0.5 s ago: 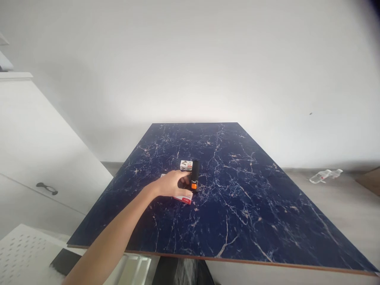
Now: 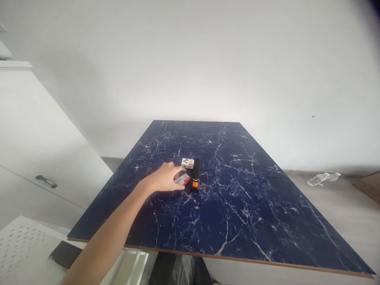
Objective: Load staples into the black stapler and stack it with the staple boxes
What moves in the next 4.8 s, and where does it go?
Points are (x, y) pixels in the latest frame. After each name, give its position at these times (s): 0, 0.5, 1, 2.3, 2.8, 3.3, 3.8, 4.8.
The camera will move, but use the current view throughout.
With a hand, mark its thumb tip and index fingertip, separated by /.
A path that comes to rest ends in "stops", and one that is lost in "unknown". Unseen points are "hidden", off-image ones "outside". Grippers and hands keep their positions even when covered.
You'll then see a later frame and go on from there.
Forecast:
black stapler with orange button: (196, 173) (196, 173) (200, 174) (200, 174) (209, 172) (276, 169) (280, 176) (280, 176)
white staple box with dark print: (188, 163) (188, 163) (187, 163) (191, 166) (203, 162) (262, 161) (258, 166) (258, 166)
red and white staple box: (183, 180) (189, 186) (189, 186) (193, 190) (204, 185) (271, 181) (267, 184) (267, 184)
red and white staple box: (165, 180) (168, 176) (192, 180) (192, 180) (202, 175) (269, 173) (267, 178) (267, 178)
left hand: (187, 187)/(186, 175) (167, 186)/(175, 170) (194, 193)/(196, 170) (189, 182)/(191, 163) (203, 189)/(205, 159) (268, 194)/(261, 158) (201, 166)/(194, 173) (193, 166)/(195, 171)

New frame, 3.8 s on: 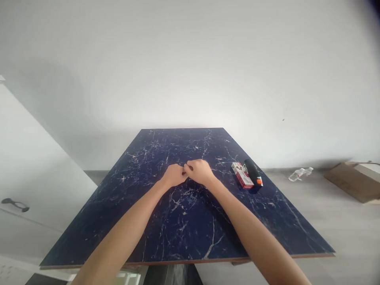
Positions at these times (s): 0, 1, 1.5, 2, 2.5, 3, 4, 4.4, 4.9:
black stapler with orange button: (254, 173) (254, 173) (254, 173) (254, 173) (254, 173) (247, 171) (159, 167) (163, 165) (153, 163)
red and white staple box: (245, 178) (245, 178) (245, 178) (245, 178) (245, 178) (245, 178) (164, 178) (138, 178) (128, 171)
left hand: (188, 172)/(182, 179) (180, 172)/(183, 177) (182, 172)/(183, 177) (183, 172)/(184, 178) (177, 177)/(179, 173) (174, 182)/(177, 180) (158, 166)/(159, 163) (159, 176)/(162, 161) (154, 167)/(163, 164)
right hand: (189, 166)/(192, 173) (194, 174)/(195, 174) (195, 174)/(196, 174) (196, 174)/(196, 173) (231, 145)/(234, 143) (235, 167)/(237, 164) (166, 152)/(161, 160) (169, 158)/(168, 155) (166, 156)/(166, 157)

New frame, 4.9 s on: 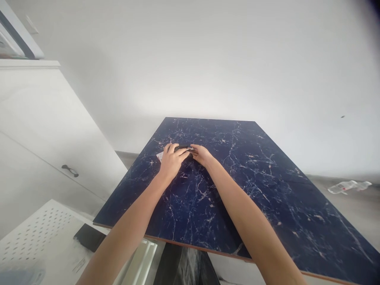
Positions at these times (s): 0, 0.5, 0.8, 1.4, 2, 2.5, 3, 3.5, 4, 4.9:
black stapler with orange button: (182, 151) (184, 151) (193, 151) (185, 151) (183, 157) (182, 156) (183, 155) (179, 155) stops
white staple box with dark print: (283, 167) (283, 167) (283, 167) (283, 167) (283, 167) (283, 167) (181, 150) (172, 149) stops
left hand: (182, 155)/(191, 154) (181, 153)/(189, 152) (183, 156)/(189, 144) (184, 156)/(182, 144) (166, 158)/(164, 148) (167, 153)/(164, 153) (174, 153)/(176, 149) (168, 155)/(168, 150) (167, 154)/(169, 146) (181, 156)/(183, 146)
right hand: (192, 146)/(191, 146) (191, 146)/(190, 148) (203, 146)/(199, 144) (192, 154)/(187, 148) (185, 161)/(192, 164) (185, 161)/(190, 163) (185, 160)/(190, 163) (181, 160)/(181, 159) (179, 155)/(180, 151) (189, 153)/(188, 148)

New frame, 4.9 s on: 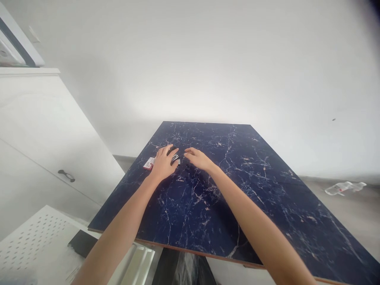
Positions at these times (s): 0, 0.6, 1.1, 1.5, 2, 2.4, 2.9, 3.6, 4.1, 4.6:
black stapler with orange button: (173, 158) (168, 157) (168, 157) (168, 157) (188, 163) (203, 174) (206, 172) (205, 173) stops
white staple box with dark print: (166, 151) (166, 150) (166, 150) (166, 150) (189, 152) (205, 165) stops
red and white staple box: (149, 163) (149, 163) (149, 163) hidden hidden hidden hidden hidden (191, 168) (192, 167)
small silver strip of staples: hidden (180, 161) (180, 161) (180, 161) (192, 170) (207, 184) stops
left hand: (177, 159)/(179, 149) (221, 180)/(224, 171) (219, 182)/(222, 178) (153, 146)/(150, 144) (187, 157)/(189, 156) (198, 163)/(202, 158) (207, 180)/(206, 168) (203, 173)/(202, 156) (188, 174)/(193, 161) (187, 170)/(193, 159)
right hand: (185, 156)/(184, 151) (214, 194)/(210, 165) (212, 192)/(207, 170) (214, 182)/(211, 167) (214, 177)/(211, 168) (213, 179)/(210, 172) (215, 178)/(217, 175) (225, 176)/(220, 172) (229, 171)/(225, 171) (211, 187)/(208, 184)

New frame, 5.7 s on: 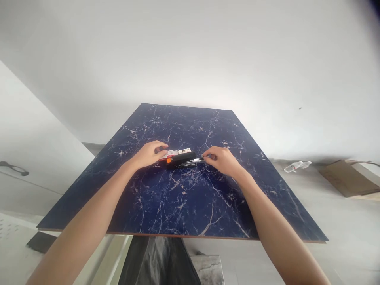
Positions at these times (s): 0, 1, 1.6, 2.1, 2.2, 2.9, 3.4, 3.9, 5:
black stapler with orange button: (181, 159) (182, 160) (182, 159) (182, 159) (182, 160) (182, 159) (180, 159) (181, 157) (189, 163)
left hand: (168, 152)/(169, 147) (180, 165)/(183, 155) (178, 161)/(184, 153) (178, 161)/(184, 153) (178, 161)/(184, 153) (178, 162)/(183, 152) (174, 165)/(177, 151) (178, 167)/(180, 151) (170, 160)/(173, 150)
right hand: (207, 158)/(203, 158) (200, 159)/(197, 158) (204, 154)/(202, 151) (201, 156)/(202, 154) (202, 157)/(202, 156) (201, 163)/(198, 161) (203, 168)/(201, 163) (195, 172)/(200, 174) (199, 167)/(202, 168)

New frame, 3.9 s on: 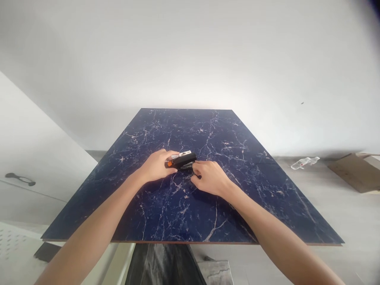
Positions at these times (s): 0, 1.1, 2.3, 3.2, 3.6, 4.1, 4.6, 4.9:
black stapler with orange button: (181, 161) (190, 165) (191, 166) (191, 166) (190, 166) (190, 166) (205, 162) (256, 150)
white staple box with dark print: (185, 154) (184, 154) (184, 152) (184, 153) (182, 156) (183, 156) (197, 156) (244, 146)
red and white staple box: (175, 157) (171, 158) (178, 170) (181, 171) (180, 170) (181, 170) (196, 168) (247, 157)
left hand: (178, 170)/(180, 154) (170, 164)/(173, 154) (180, 186)/(189, 162) (180, 161)/(184, 153) (183, 174)/(186, 158) (180, 187)/(187, 158) (200, 183)/(201, 151) (250, 171)/(247, 143)
right hand: (196, 175)/(201, 176) (200, 169)/(203, 170) (200, 171)/(201, 172) (200, 170)/(201, 171) (199, 171)/(200, 171) (199, 169)/(199, 169) (207, 169)/(208, 155) (256, 156)/(257, 144)

